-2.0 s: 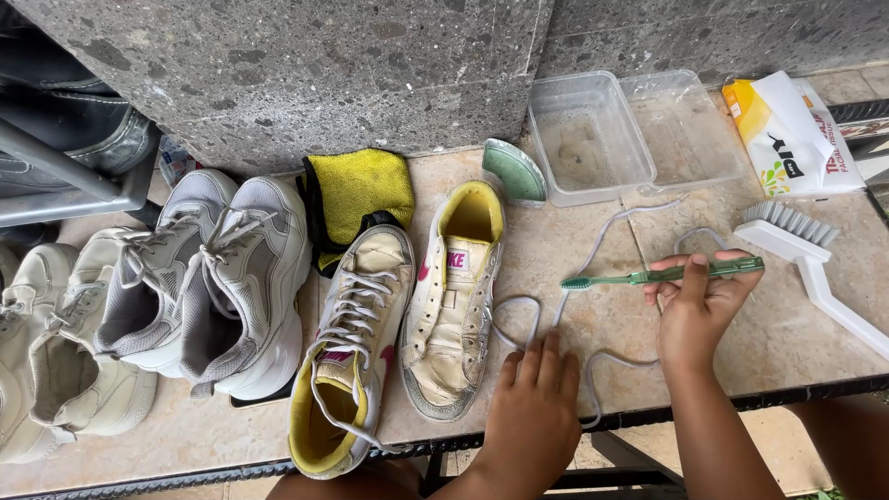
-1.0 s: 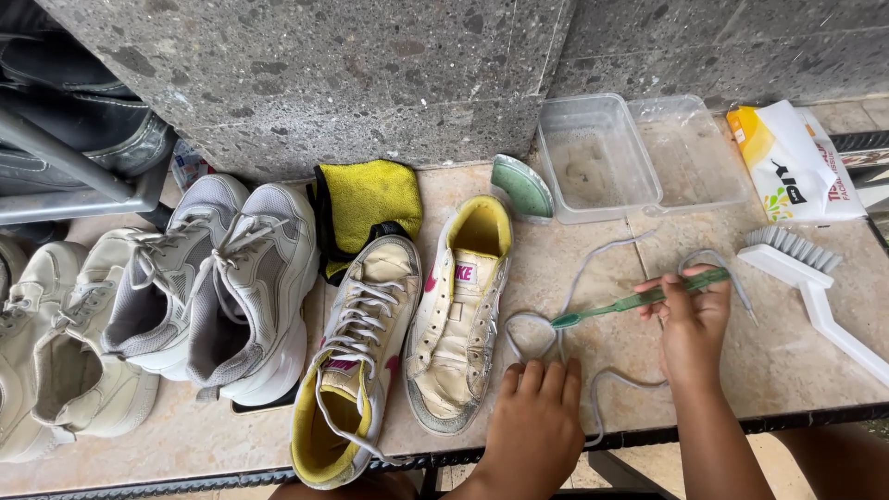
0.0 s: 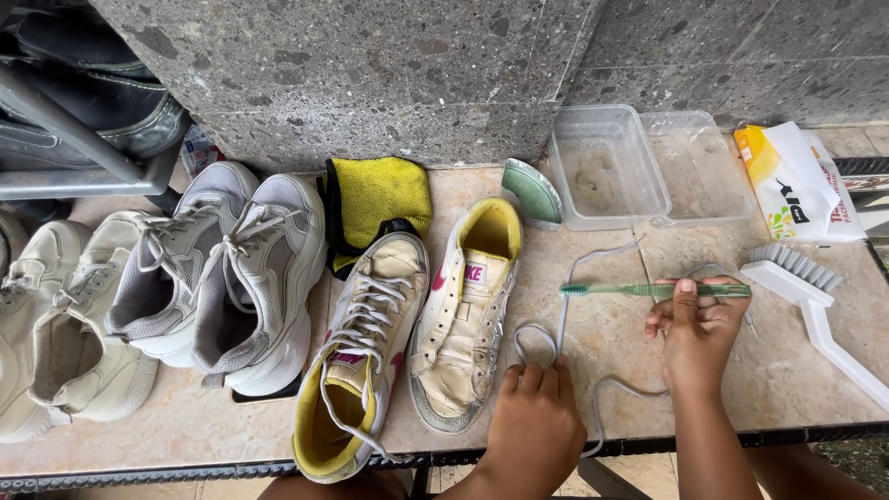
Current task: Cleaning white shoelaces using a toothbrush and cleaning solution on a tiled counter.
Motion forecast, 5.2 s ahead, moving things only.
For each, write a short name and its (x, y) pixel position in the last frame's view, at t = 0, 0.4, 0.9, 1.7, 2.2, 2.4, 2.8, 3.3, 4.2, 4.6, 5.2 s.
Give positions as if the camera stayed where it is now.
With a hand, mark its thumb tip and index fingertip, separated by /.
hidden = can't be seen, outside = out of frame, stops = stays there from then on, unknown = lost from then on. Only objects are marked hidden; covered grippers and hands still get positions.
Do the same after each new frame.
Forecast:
green toothbrush: (656, 290) (673, 299) (615, 255) (599, 250) (671, 265) (678, 291) (675, 285) (659, 295) (703, 285) (682, 297) (716, 285)
left hand: (570, 413)/(561, 362) (568, 412)/(561, 362) (573, 411)/(562, 360) (576, 419)/(560, 364) (569, 416)/(558, 366) (557, 405)/(551, 385) (559, 409)/(551, 379) (560, 415)/(553, 376) (557, 417)/(548, 392) (557, 416)/(548, 393) (549, 412)/(547, 393)
right hand: (685, 280)/(706, 288) (706, 287)/(723, 312) (624, 241)/(644, 281) (609, 231)/(618, 265) (725, 257)/(744, 266) (721, 280)/(734, 288) (715, 278)/(741, 286) (703, 279)/(718, 293) (754, 292)/(765, 305) (734, 295)/(755, 305) (760, 290)/(782, 308)

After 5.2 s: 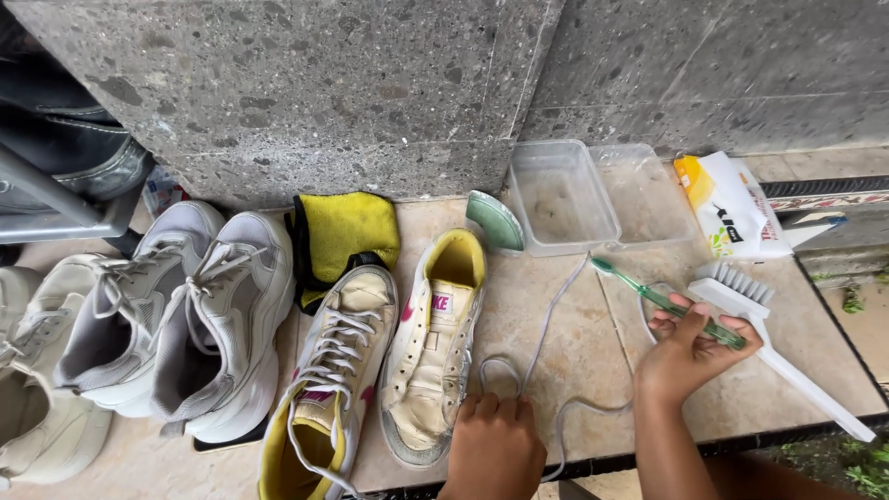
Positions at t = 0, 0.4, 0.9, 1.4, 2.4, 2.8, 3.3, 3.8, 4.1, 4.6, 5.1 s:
green toothbrush: (667, 304) (662, 302) (658, 311) (661, 307) (647, 325) (627, 334) (614, 351) (611, 349) (613, 346) (625, 306) (594, 346)
white shoelace: (535, 372) (538, 376) (534, 376) (534, 378) (534, 376) (533, 376) (533, 374) (532, 371) (532, 370) (537, 370) (555, 371)
left hand: (523, 436)/(520, 417) (528, 442)/(523, 421) (531, 439)/(524, 420) (533, 444)/(526, 410) (534, 443)/(524, 414) (531, 443)/(523, 416) (535, 442)/(527, 397) (535, 443)/(527, 396) (535, 443)/(528, 395) (536, 439)/(535, 388) (558, 441)/(541, 397)
right hand: (704, 307)/(724, 322) (700, 305)/(720, 318) (727, 320)/(721, 328) (721, 322)/(716, 325) (721, 323)/(708, 332) (692, 315)/(688, 323) (671, 317)/(663, 322) (636, 314)/(657, 312) (645, 311)/(665, 323) (668, 301)/(683, 314) (636, 370)/(620, 346)

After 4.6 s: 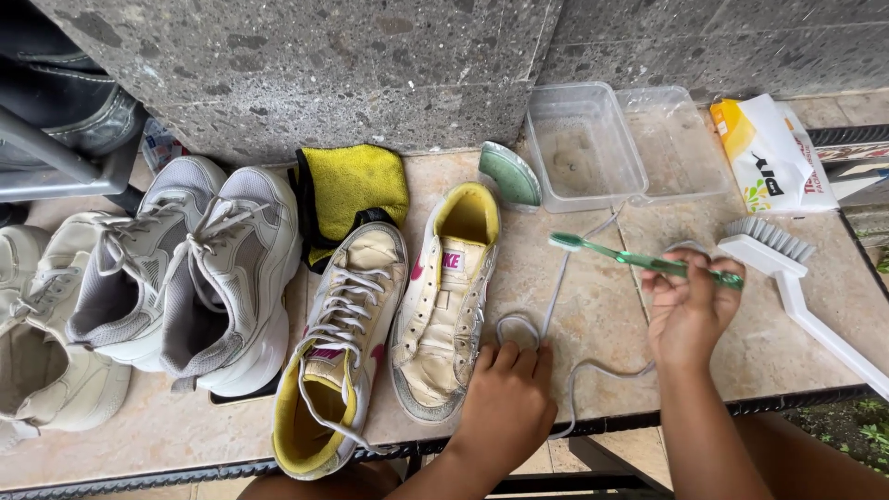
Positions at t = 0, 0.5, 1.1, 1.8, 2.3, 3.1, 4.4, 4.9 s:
green toothbrush: (646, 261) (609, 302) (712, 239) (611, 252) (647, 221) (638, 218) (657, 177) (682, 182)
white shoelace: (549, 326) (568, 327) (590, 339) (587, 343) (587, 332) (590, 316) (592, 311) (601, 309)
left hand: (546, 394)/(546, 345) (569, 397)/(552, 354) (566, 397)/(568, 360) (609, 444)/(569, 338) (581, 446)/(600, 364) (570, 410)/(578, 383) (629, 433)/(576, 389) (568, 386)/(578, 383)
right hand: (693, 256)/(710, 268) (653, 327)/(637, 303) (713, 294)/(731, 291) (602, 342)/(641, 331) (625, 287)/(640, 294) (644, 257)/(619, 235) (612, 237)/(625, 231) (613, 231)/(630, 231)

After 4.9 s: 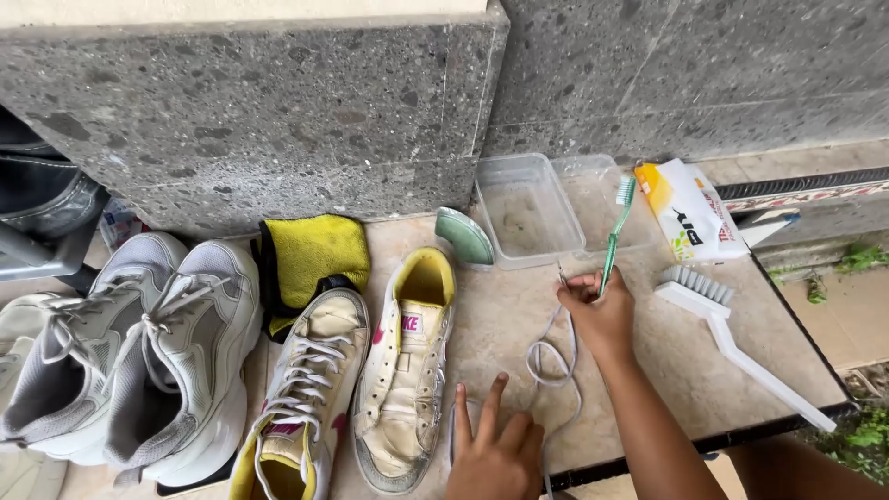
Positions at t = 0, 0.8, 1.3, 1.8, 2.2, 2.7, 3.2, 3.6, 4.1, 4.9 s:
green toothbrush: (613, 239) (611, 240) (607, 244) (557, 295) (545, 299) (552, 295) (530, 301) (594, 280) (744, 248) (681, 249)
white shoelace: (553, 361) (557, 357) (561, 358) (507, 439) (494, 444) (496, 442) (489, 447) (505, 381) (484, 339) (434, 341)
left hand: (525, 441)/(535, 437) (555, 470)/(548, 420) (556, 463)/(555, 409) (485, 390)/(483, 380) (467, 381)/(469, 376) (468, 382)/(469, 371) (462, 376)/(469, 368) (361, 362)/(373, 349) (211, 359)/(223, 345) (120, 387)/(128, 372)
right hand: (559, 285)/(574, 284) (568, 289)/(580, 287) (577, 288)/(587, 297) (502, 371)/(539, 373) (489, 376)/(532, 373) (493, 378)/(533, 371) (486, 386)/(516, 376) (554, 370)/(577, 367) (663, 329)/(699, 331) (651, 310)/(668, 318)

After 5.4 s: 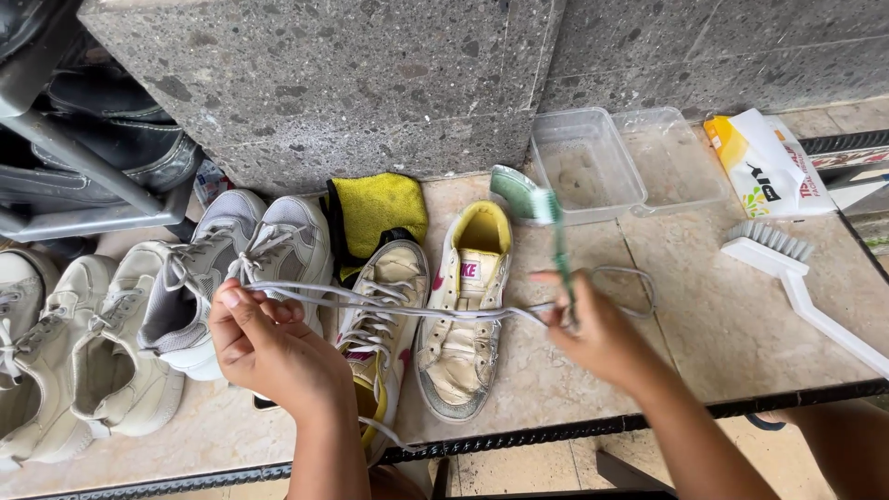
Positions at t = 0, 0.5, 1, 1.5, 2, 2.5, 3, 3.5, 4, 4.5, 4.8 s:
green toothbrush: (561, 258) (520, 277) (743, 192) (772, 206) (804, 213) (803, 218) (811, 208) (790, 221) (771, 205) (745, 205) (739, 210)
white shoelace: (465, 314) (458, 308) (575, 269) (634, 294) (695, 329) (701, 307) (642, 311) (632, 308) (617, 314) (614, 319) (617, 323)
left hand: (231, 298)/(239, 290) (230, 294)/(237, 284) (379, 281)/(386, 273) (503, 315)/(514, 315) (599, 371)/(600, 375) (596, 380)/(599, 379) (522, 333)/(524, 341) (523, 346)/(529, 352) (504, 393)/(523, 373) (500, 404)/(519, 386) (499, 403)/(522, 392)
right hand: (548, 325)/(560, 305) (509, 325)/(519, 315) (671, 267)/(693, 269) (753, 258)/(744, 286) outside/(777, 298) (861, 273)/(778, 272) (739, 274)/(776, 261) (727, 280)/(756, 270) (698, 266)/(742, 265) (693, 272)/(702, 260) (702, 276)/(700, 268)

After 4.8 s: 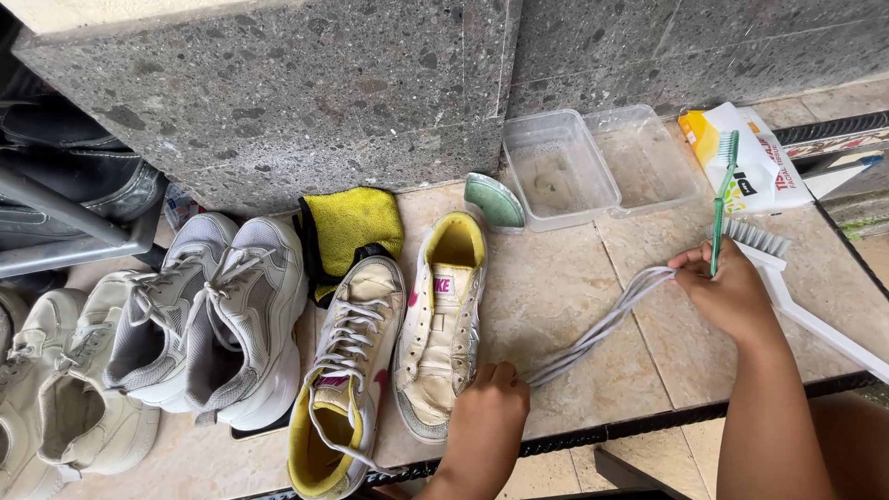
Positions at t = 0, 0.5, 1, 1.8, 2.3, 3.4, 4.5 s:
green toothbrush: (720, 206) (697, 213) (664, 234) (603, 281) (535, 228) (543, 220) (609, 325)
white shoelace: (603, 326) (608, 320) (603, 317) (583, 315) (577, 333) (571, 345) (600, 285)
left hand: (488, 414)/(511, 402) (552, 383)/(528, 384) (511, 381)/(522, 369) (510, 407)/(530, 385) (526, 406)/(533, 402) (530, 404)/(530, 404) (544, 370)/(551, 346)
right hand: (686, 274)/(683, 267) (661, 279)/(669, 264) (652, 291)/(647, 284) (636, 307)/(646, 348) (555, 256)/(544, 231) (559, 264)/(555, 235) (632, 359)/(608, 349)

